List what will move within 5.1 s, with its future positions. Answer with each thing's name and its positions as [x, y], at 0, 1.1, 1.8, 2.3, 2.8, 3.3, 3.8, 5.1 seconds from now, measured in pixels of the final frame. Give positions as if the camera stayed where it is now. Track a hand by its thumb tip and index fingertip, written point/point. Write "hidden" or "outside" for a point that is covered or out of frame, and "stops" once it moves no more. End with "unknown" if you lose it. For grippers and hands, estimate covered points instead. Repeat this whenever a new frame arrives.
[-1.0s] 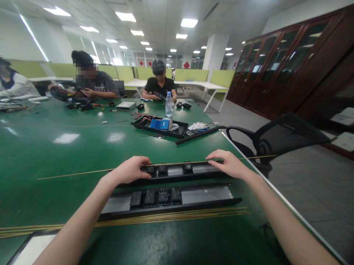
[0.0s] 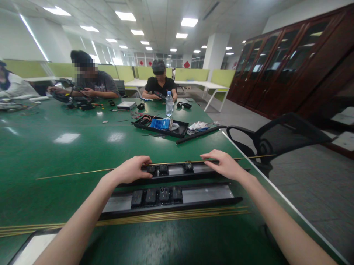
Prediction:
right hand: [207, 162]/[201, 157] [205, 162]/[197, 160] [204, 162]/[195, 160] [198, 164]/[189, 162] [200, 163]/[191, 162] [204, 162]/[197, 162] [207, 161]/[202, 162] [220, 160]/[219, 162]

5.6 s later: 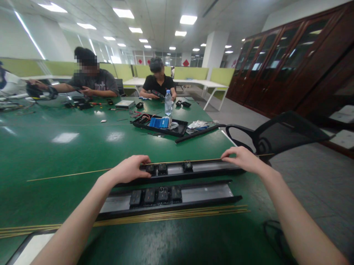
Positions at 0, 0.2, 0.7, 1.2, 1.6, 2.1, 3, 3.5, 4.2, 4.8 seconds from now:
right hand: [223, 159]/[222, 160] [224, 158]/[223, 160] [227, 159]/[226, 160] [231, 158]/[229, 159] [234, 157]/[232, 159] [237, 157]/[235, 159] [242, 156]/[238, 158] [236, 152]/[232, 151] [193, 162]/[187, 163] [194, 162]/[190, 162]

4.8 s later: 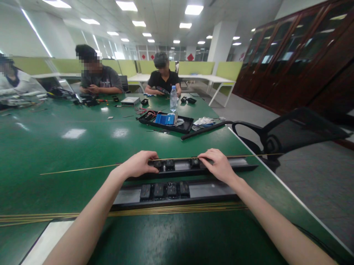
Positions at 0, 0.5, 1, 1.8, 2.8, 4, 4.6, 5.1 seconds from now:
right hand: [202, 158]/[198, 159] [207, 158]/[204, 159] [215, 157]/[212, 158] [222, 157]/[221, 158] [230, 156]/[229, 158] [245, 155]/[244, 156] [249, 146]/[247, 145] [216, 154]/[210, 152]

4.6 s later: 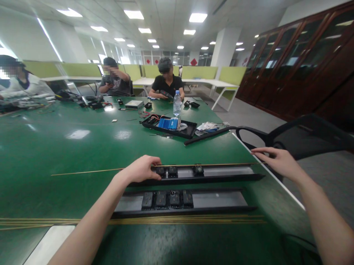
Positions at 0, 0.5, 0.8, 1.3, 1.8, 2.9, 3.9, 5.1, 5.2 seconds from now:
right hand: [255, 154]/[253, 153] [221, 162]/[215, 159] [210, 166]/[205, 165] [208, 166]/[202, 166] [208, 167]/[202, 167] [213, 166]/[208, 166] [223, 165]/[220, 167] [236, 164]/[235, 166] [238, 164]/[236, 166]

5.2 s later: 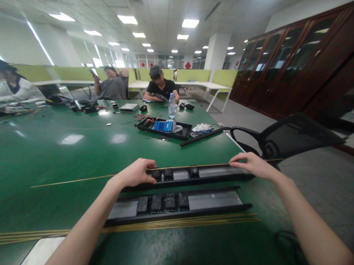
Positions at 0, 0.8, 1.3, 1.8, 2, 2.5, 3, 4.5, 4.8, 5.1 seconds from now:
right hand: [231, 164]/[230, 165] [232, 157]/[228, 155] [204, 169]/[194, 167] [203, 168]/[195, 167] [203, 167]/[195, 167] [203, 167]/[195, 167] [203, 167]/[196, 167] [203, 167]/[200, 168] [206, 167]/[200, 167] [208, 166]/[203, 167]

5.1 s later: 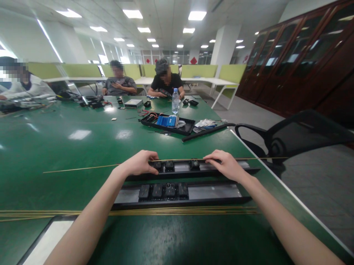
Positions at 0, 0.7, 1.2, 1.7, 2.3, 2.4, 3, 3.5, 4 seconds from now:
right hand: [209, 160]/[204, 160] [216, 159]/[214, 161] [222, 159]/[220, 161] [226, 159]/[224, 161] [228, 159]/[226, 161] [229, 159]/[227, 161] [230, 158]/[230, 161] [239, 158]/[238, 159] [240, 153]/[235, 152]

